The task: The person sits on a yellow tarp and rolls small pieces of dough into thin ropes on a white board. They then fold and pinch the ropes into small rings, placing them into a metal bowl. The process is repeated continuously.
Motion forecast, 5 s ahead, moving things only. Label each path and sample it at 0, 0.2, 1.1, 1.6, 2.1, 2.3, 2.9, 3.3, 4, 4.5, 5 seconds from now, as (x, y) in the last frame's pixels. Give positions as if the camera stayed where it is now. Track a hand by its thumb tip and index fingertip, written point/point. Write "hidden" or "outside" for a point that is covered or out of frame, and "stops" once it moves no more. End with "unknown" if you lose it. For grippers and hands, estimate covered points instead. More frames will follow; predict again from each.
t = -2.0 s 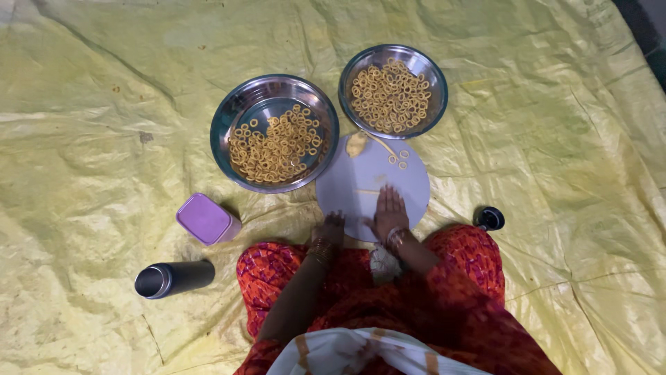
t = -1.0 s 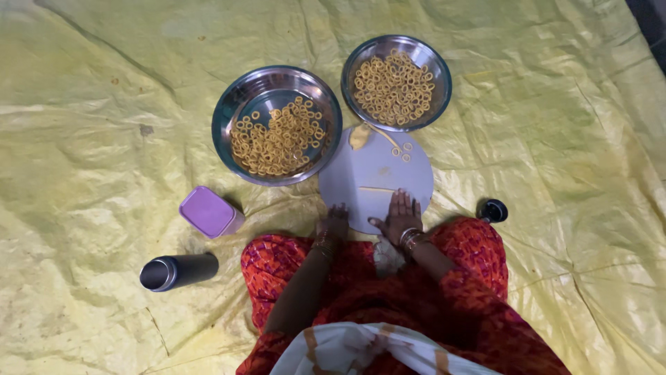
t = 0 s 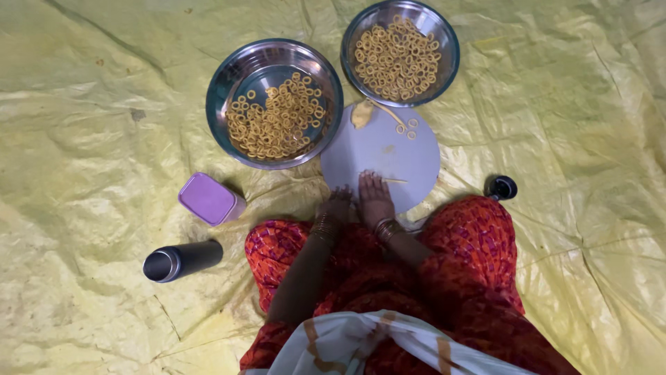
thin dough rope: (385, 179) (389, 169) (380, 165) (380, 165) (375, 163) (376, 162) (376, 162) (378, 158) (379, 164) (379, 164) (378, 171)
left hand: (347, 207)/(351, 191) (347, 211)/(353, 191) (343, 211)/(351, 190) (343, 212)/(351, 191) (344, 211)/(351, 189) (343, 212)/(351, 192) (345, 213)/(350, 191) (342, 210)/(349, 189) (344, 214)/(349, 190) (343, 212)/(349, 190) (345, 190)/(345, 186)
right hand: (357, 199)/(364, 171) (361, 176)/(367, 154) (355, 177)/(357, 153) (355, 175)/(353, 153) (350, 174)/(350, 150) (358, 177)/(365, 150) (359, 181)/(371, 154) (360, 178)/(373, 149) (364, 190)/(381, 159) (367, 187)/(388, 158) (377, 192)/(387, 172)

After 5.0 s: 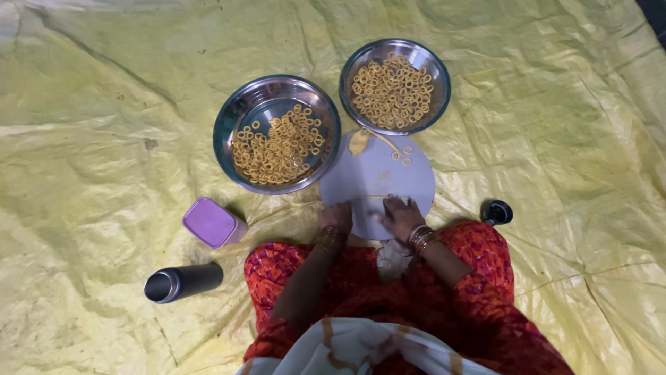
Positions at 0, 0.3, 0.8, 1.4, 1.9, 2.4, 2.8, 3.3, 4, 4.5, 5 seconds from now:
thin dough rope: (379, 196) (378, 200) (370, 197) (374, 190) (373, 190) (370, 185) (369, 183) (371, 182) (370, 191) (374, 195) (376, 195)
left hand: (347, 214)/(347, 210) (349, 202)/(351, 199) (335, 198)/(337, 193) (337, 228)/(342, 213) (337, 226)/(343, 212) (338, 220)/(339, 208) (338, 216)/(337, 207) (335, 223)/(337, 210) (334, 225)/(338, 207) (334, 222)/(337, 207) (334, 228)/(338, 207)
right hand: (378, 216)/(388, 197) (408, 207)/(404, 194) (393, 206)/(393, 198) (345, 200)/(344, 178) (347, 201)/(345, 179) (351, 193)/(354, 172) (353, 203)/(362, 178) (357, 200)/(369, 173) (355, 218)/(375, 189) (364, 223)/(382, 193) (369, 223)/(388, 193)

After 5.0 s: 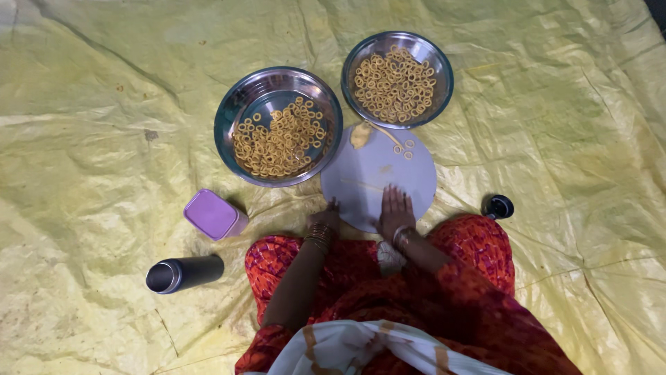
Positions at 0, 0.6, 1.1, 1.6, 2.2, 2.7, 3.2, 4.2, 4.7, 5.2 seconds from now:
thin dough rope: (377, 187) (380, 193) (386, 188) (391, 184) (396, 173) (390, 184) (395, 186) (385, 197) (389, 185) (389, 183)
right hand: (370, 216)/(389, 186) (375, 219)/(397, 191) (385, 211)/(412, 188) (390, 206)/(418, 185) (394, 191)/(426, 171) (407, 193)/(417, 194) (361, 203)/(364, 181) (346, 216)/(344, 199) (355, 199)/(372, 168) (358, 193)/(377, 165)

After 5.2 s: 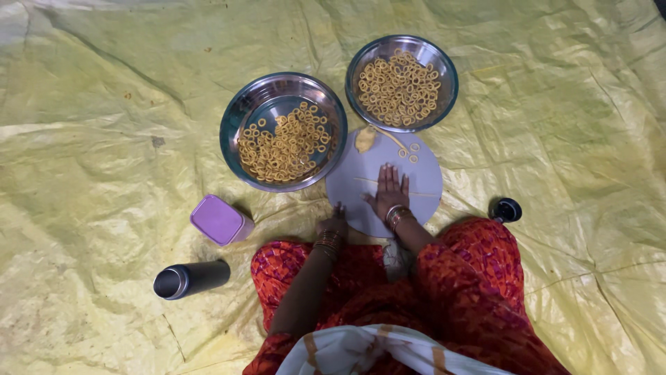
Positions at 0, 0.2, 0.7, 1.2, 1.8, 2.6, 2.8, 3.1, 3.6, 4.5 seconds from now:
thin dough rope: (395, 189) (390, 205) (396, 195) (400, 194) (397, 196) (392, 201) (386, 205) (385, 202) (383, 220) (397, 231)
left hand: (340, 222)/(343, 205) (346, 226)/(343, 206) (343, 222)/(343, 205) (345, 220)/(345, 204) (347, 228)/(345, 204) (355, 194)/(355, 192) (355, 197)/(357, 197) (359, 204)/(358, 202) (369, 211)/(370, 206) (378, 217)/(382, 203)
right hand: (364, 198)/(383, 170) (361, 227)/(375, 195) (370, 213)/(394, 186) (376, 217)/(400, 191) (381, 221)/(404, 193) (425, 202)/(421, 195) (418, 205)/(414, 198) (413, 205)/(411, 193) (386, 227)/(383, 220) (395, 217)/(384, 218)

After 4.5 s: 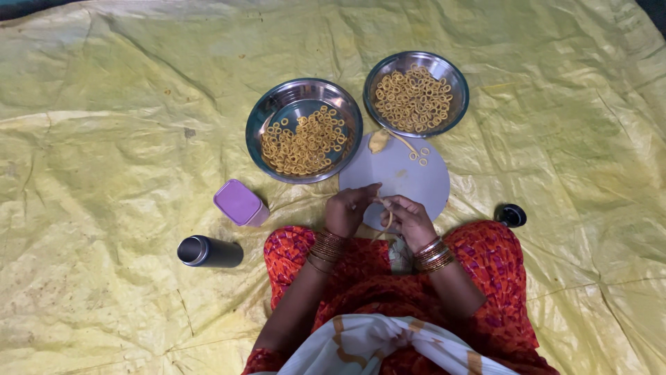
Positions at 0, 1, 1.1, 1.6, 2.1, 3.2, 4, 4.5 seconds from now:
thin dough rope: (389, 214) (404, 216) (404, 222) (401, 229) (403, 231) (388, 201) (389, 221) (394, 227)
small dough ring: hidden (360, 205) (363, 208) (391, 166) (396, 174) stops
left hand: (372, 199)/(376, 185) (363, 205)/(361, 194) (364, 208)/(364, 198) (394, 165)/(389, 156) (393, 199)/(395, 200) (368, 204)/(370, 199) (371, 202)/(377, 191) (370, 211)/(386, 196)
right hand: (388, 202)/(379, 203) (403, 203)/(396, 204) (403, 208)/(397, 209) (403, 210)/(396, 207) (401, 212)/(393, 210) (395, 202)/(389, 196) (383, 205)/(376, 205) (389, 213)/(381, 215)

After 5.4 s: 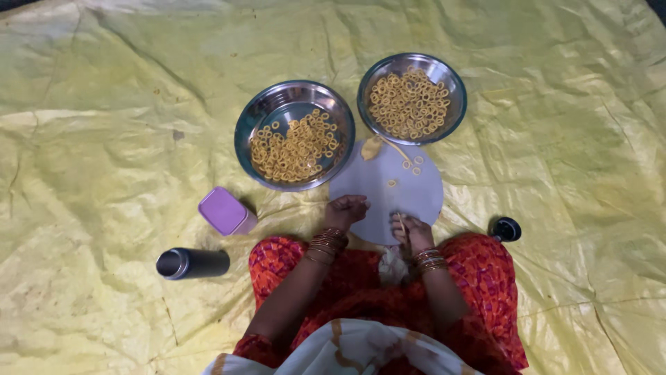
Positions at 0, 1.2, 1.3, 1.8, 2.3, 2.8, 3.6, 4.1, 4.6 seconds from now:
thin dough rope: (403, 227) (389, 222) (387, 226) (378, 230) (379, 227) (381, 217) (385, 219) (380, 223) (392, 218)
small dough ring: (365, 205) (386, 173) stops
left hand: (362, 204)/(364, 199) (383, 213)/(389, 211) (377, 223)/(384, 221) (364, 225)/(369, 221) (365, 234)/(364, 232) (370, 218)/(373, 207) (379, 222)/(385, 212) (372, 226)/(388, 207) (362, 217)/(354, 197)
right hand: (402, 215)/(392, 215) (390, 221)/(386, 219) (388, 224)/(383, 222) (386, 233)/(379, 227) (387, 225)/(382, 222) (390, 221)/(387, 219) (393, 221)/(386, 221) (389, 225)/(384, 223) (397, 217)/(394, 217)

